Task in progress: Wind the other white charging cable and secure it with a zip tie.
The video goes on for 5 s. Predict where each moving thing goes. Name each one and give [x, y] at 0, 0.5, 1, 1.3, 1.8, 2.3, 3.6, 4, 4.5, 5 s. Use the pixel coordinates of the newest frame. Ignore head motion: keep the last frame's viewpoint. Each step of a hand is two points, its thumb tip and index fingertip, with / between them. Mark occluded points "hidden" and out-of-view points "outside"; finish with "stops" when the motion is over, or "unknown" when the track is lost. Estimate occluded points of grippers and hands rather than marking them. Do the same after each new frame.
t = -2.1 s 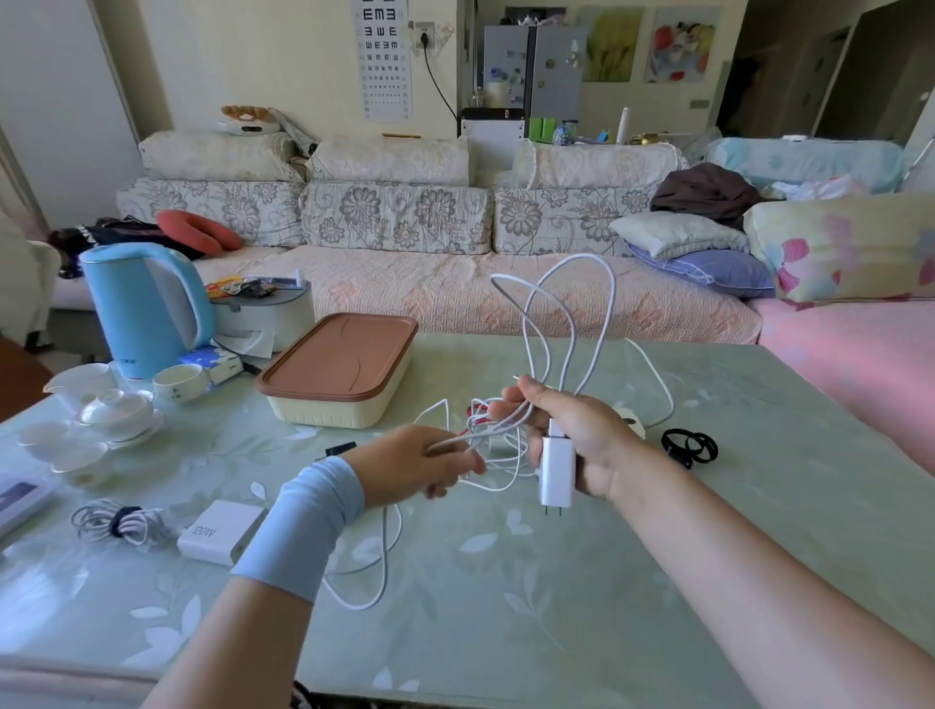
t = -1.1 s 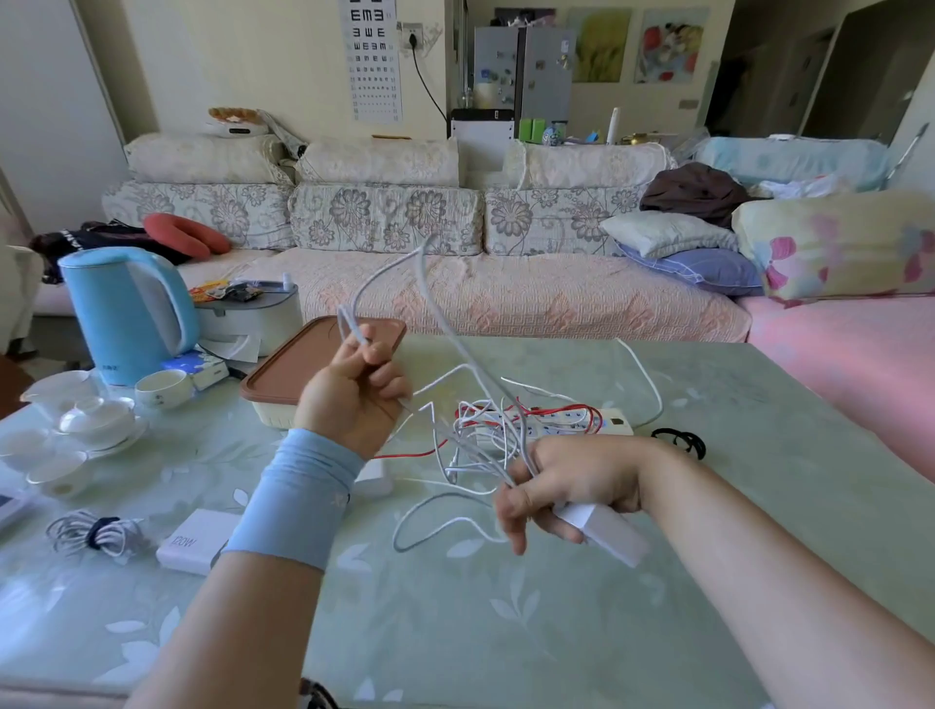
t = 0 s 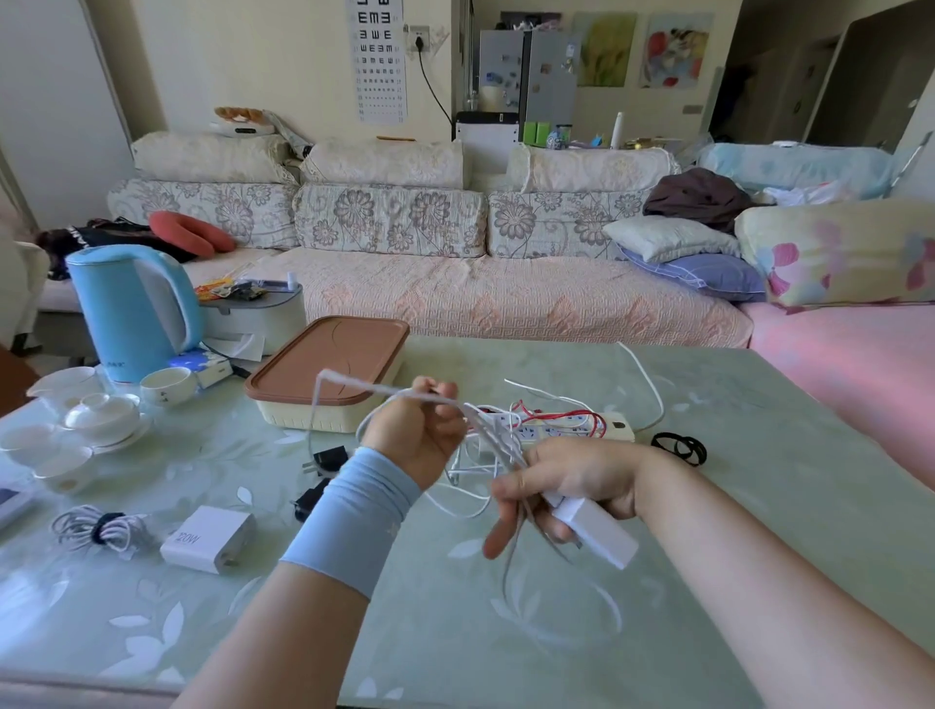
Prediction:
white charger with cable: [544, 490] [534, 466] [520, 468] [518, 470] [510, 468] [497, 457] [560, 438] [539, 444] [509, 498] [539, 458]
left hand: [434, 384]/[433, 384] [443, 410]/[456, 421] [504, 426]/[518, 435] [505, 411]/[515, 429] [460, 391]/[473, 398] [471, 386]/[480, 393] [523, 432]/[495, 454] [480, 374]/[474, 404] [458, 342]/[459, 389] [460, 372]/[468, 399]
right hand: [487, 491]/[509, 522] [502, 470]/[502, 505] [488, 461]/[491, 493] [482, 464]/[485, 498] [472, 445]/[462, 469] [475, 437]/[463, 471] [556, 430]/[556, 424] [517, 476]/[513, 450] [435, 531]/[448, 513] [490, 471]/[471, 460]

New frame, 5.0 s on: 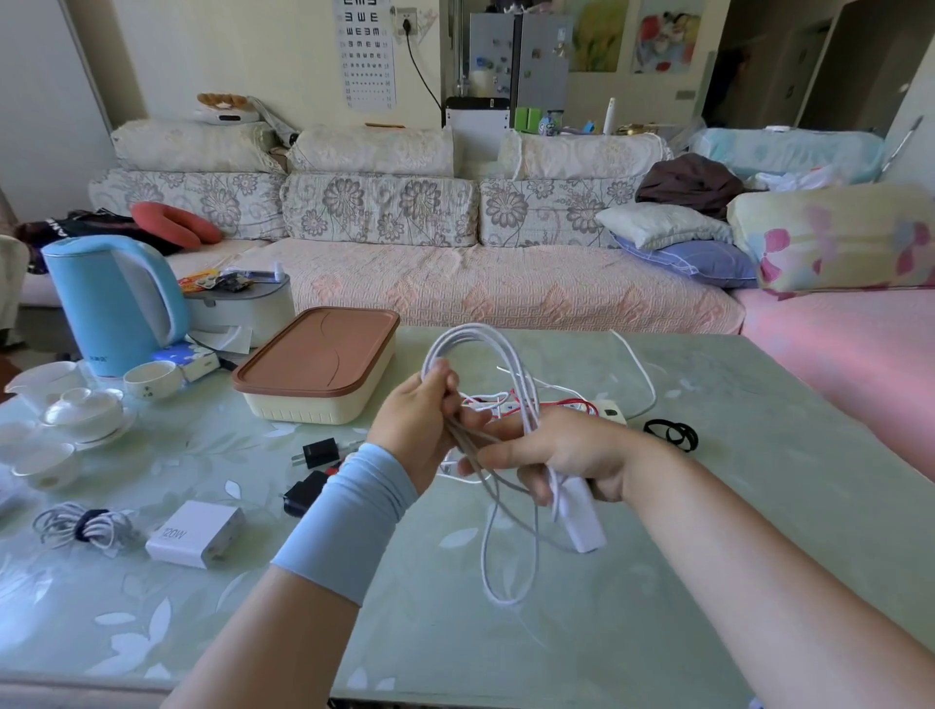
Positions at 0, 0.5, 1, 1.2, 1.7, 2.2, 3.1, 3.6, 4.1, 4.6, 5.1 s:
white charger with cable: [529, 446] [544, 404] [481, 474] [485, 469] [498, 470] [543, 518] [531, 486] [538, 459] [534, 464] [528, 497] [503, 467]
left hand: [448, 361]/[456, 388] [457, 386]/[448, 408] [416, 379]/[403, 391] [377, 367]/[378, 389] [397, 359]/[380, 380] [464, 379]/[473, 357] [509, 426]/[503, 461] [512, 427]/[507, 449] [504, 392]/[525, 403] [529, 428]/[539, 415] [525, 397]/[505, 403]
right hand: [479, 460]/[460, 450] [549, 371]/[533, 374] [442, 544]/[447, 544] [486, 530]/[466, 541] [500, 529]/[476, 518] [512, 522]/[500, 525] [515, 492]/[521, 494] [525, 430]/[537, 452] [484, 482]/[484, 471] [495, 521]/[492, 528] [460, 511]/[469, 506]

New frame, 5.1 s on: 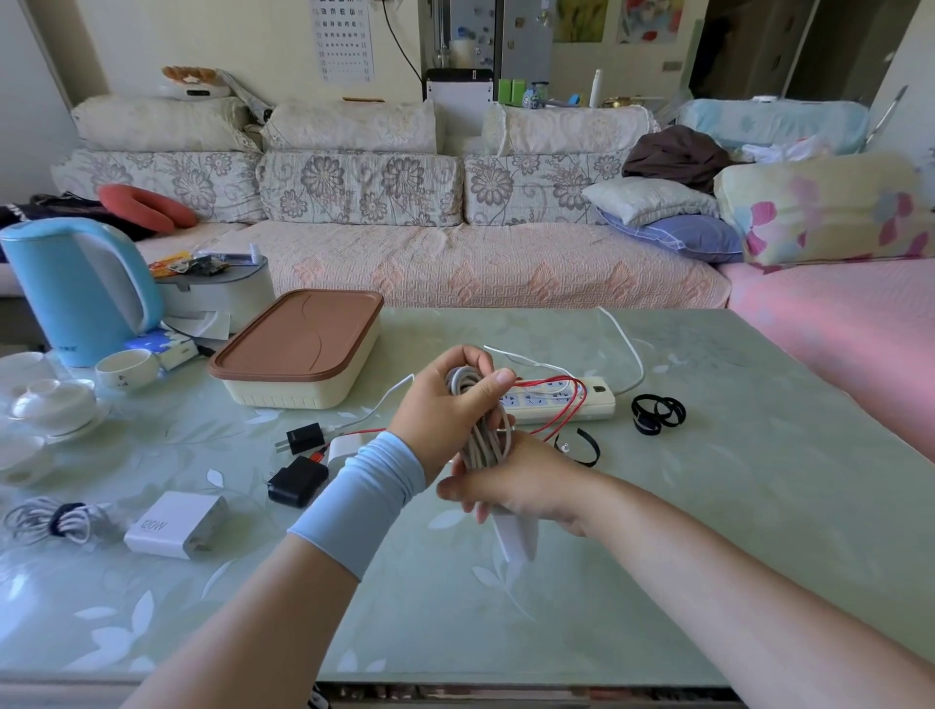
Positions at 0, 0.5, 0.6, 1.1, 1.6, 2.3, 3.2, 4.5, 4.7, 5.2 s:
white charger with cable: [489, 446] [494, 464] [492, 460] [509, 449] [469, 424] [518, 468] [491, 440] [498, 436] [510, 442] [525, 447]
short black cable tie: [589, 446] [589, 446] [589, 446] [589, 446] hidden hidden [554, 407] [500, 413] [504, 427] [509, 442]
left hand: [510, 374]/[490, 380] [495, 359]/[492, 374] [493, 351]/[488, 369] [530, 417]/[543, 425] [489, 381]/[498, 406] [552, 483]/[537, 470] [524, 436]/[519, 438] [491, 378]/[524, 424] [505, 386]/[522, 433] [522, 416]/[526, 432]
right hand: [447, 491]/[456, 486] [444, 470]/[456, 493] [443, 463]/[453, 487] [466, 455]/[483, 480] [514, 426]/[490, 422] [520, 387]/[533, 415] [568, 418]/[566, 429] [534, 440]/[535, 446] [532, 438]/[522, 426] [550, 400]/[516, 426]

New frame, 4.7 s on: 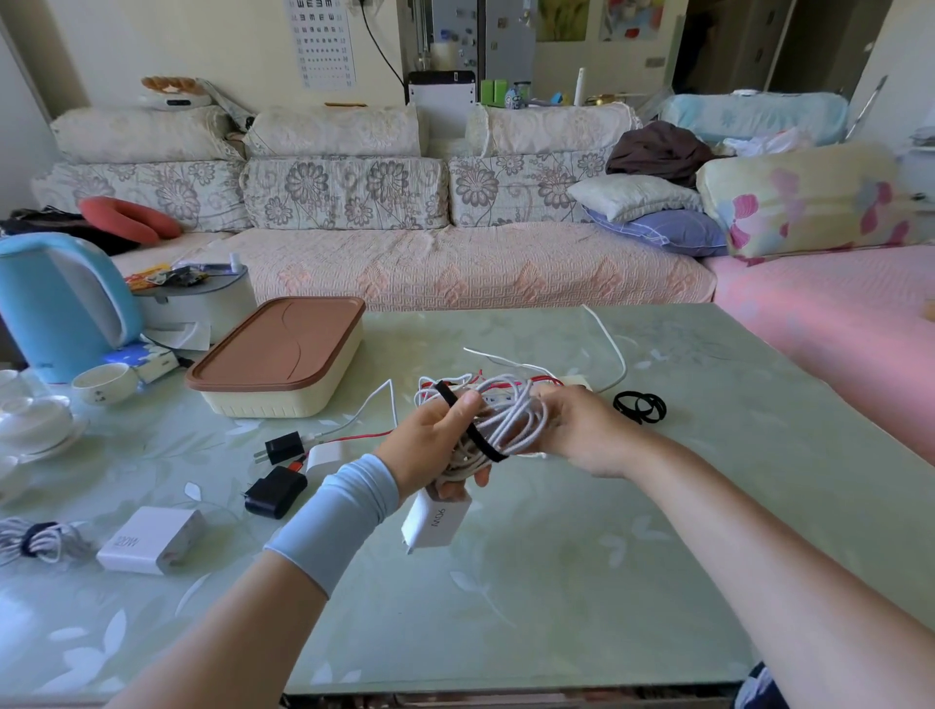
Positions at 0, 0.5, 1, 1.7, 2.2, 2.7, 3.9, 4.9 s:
white charger with cable: [482, 446] [499, 450] [508, 451] [516, 466] [524, 460] [476, 473] [485, 497] [483, 452]
short black cable tie: [473, 431] [479, 446] [484, 451] [489, 457] [513, 463] [488, 457] [502, 440] [614, 444]
left hand: [476, 390]/[495, 436] [494, 419]/[500, 435] [493, 407]/[492, 420] [497, 420]/[487, 446] [514, 444]/[502, 427] [494, 403]/[483, 443] [537, 493]/[510, 468] [510, 421]/[515, 454]
right hand: [506, 441]/[496, 429] [523, 401]/[491, 429] [506, 431]/[490, 431] [506, 437]/[492, 437] [532, 425]/[515, 426] [518, 423]/[499, 418] [516, 416]/[487, 419] [483, 368]/[490, 400]

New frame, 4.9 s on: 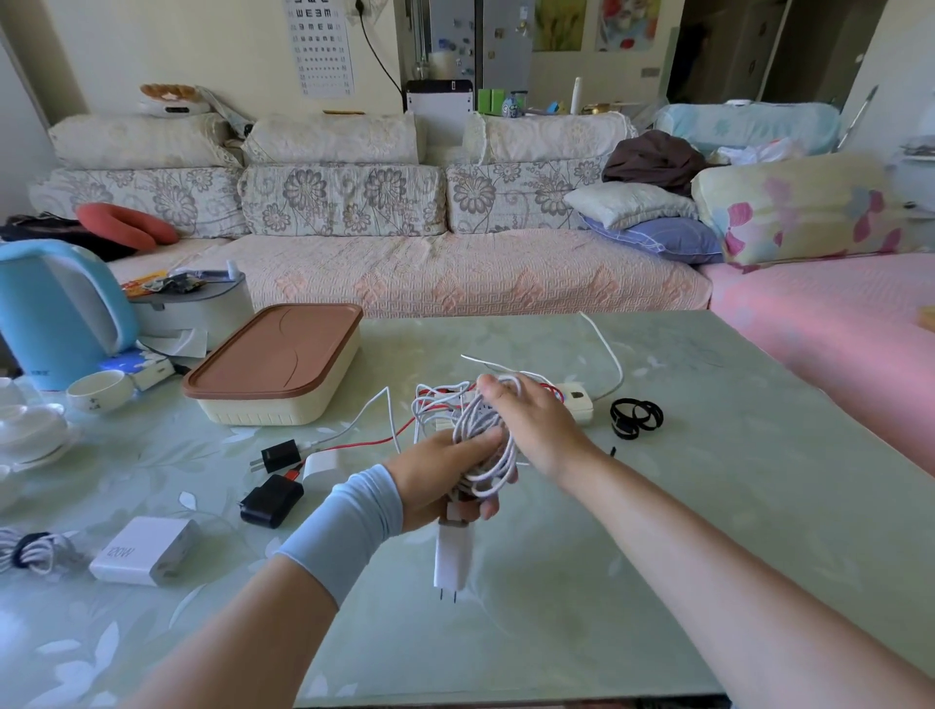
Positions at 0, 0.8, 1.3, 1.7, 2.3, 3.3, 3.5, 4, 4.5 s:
white charger with cable: [479, 460] [484, 459] [448, 449] [492, 430] [537, 422] [496, 406] [489, 407] [462, 413] [444, 446]
short black cable tie: [611, 453] [559, 438] [531, 430] [578, 498] stops
long black cable tie: [637, 414] [637, 414] [637, 414] [637, 414] [618, 424] [562, 396] [549, 404] [571, 372] [449, 405]
coiled black cable tie: hidden hidden hidden hidden [623, 440] [549, 422] [543, 440] [543, 440] hidden
left hand: [507, 430]/[511, 463] [529, 481]/[515, 401] [478, 432]/[478, 433] [523, 426]/[513, 425] [581, 424]/[564, 411] [525, 389]/[512, 388] [519, 389]/[508, 384] [498, 394]/[490, 395] [484, 426]/[480, 438]
right hand: [480, 376]/[486, 408] [470, 402]/[485, 401] [507, 397]/[480, 392] [559, 428]/[555, 434] [625, 427]/[634, 437] [581, 379]/[577, 384] [565, 383]/[561, 390] [557, 334]/[544, 354] [467, 423]/[451, 408]

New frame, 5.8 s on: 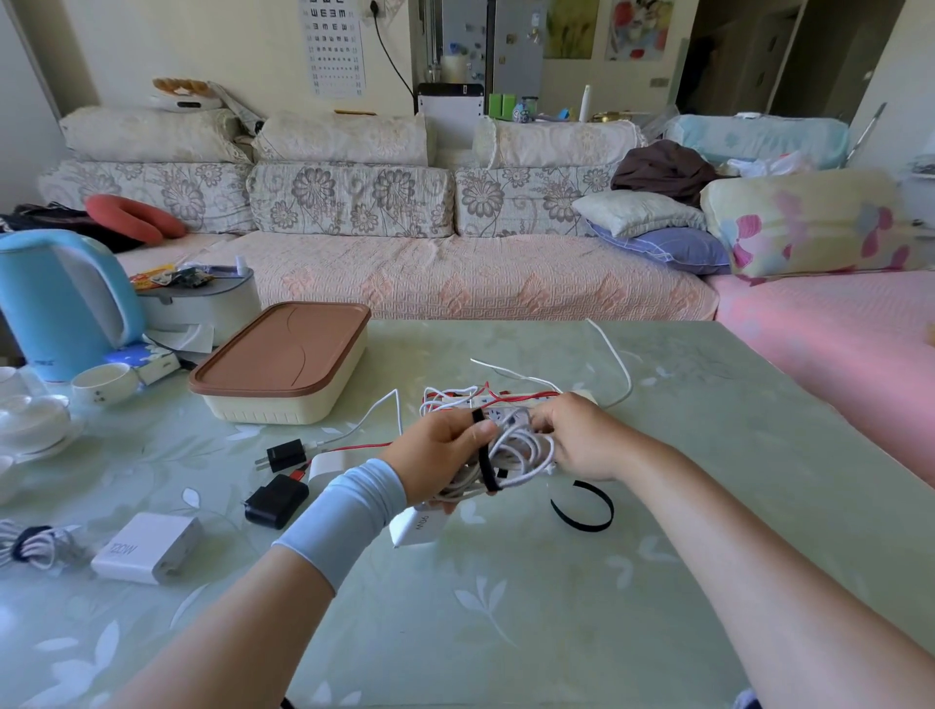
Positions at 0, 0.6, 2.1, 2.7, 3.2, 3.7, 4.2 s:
white charger with cable: [489, 460] [496, 459] [466, 454] [462, 460] [470, 458] [467, 459] [451, 450]
long black cable tie: [485, 453] [493, 445] [476, 439] [482, 438] [490, 437] [490, 437] [473, 427]
left hand: [489, 421]/[482, 453] [492, 412]/[490, 441] [463, 400]/[461, 432] [484, 413]/[474, 426] [487, 413]/[493, 436] [492, 419]/[496, 419] [472, 424]/[462, 420]
right hand: [521, 452]/[513, 463] [493, 425]/[491, 408] [475, 443]/[475, 402] [484, 458]/[489, 409] [492, 449]/[505, 402] [491, 444]/[506, 397] [474, 434]/[475, 384]

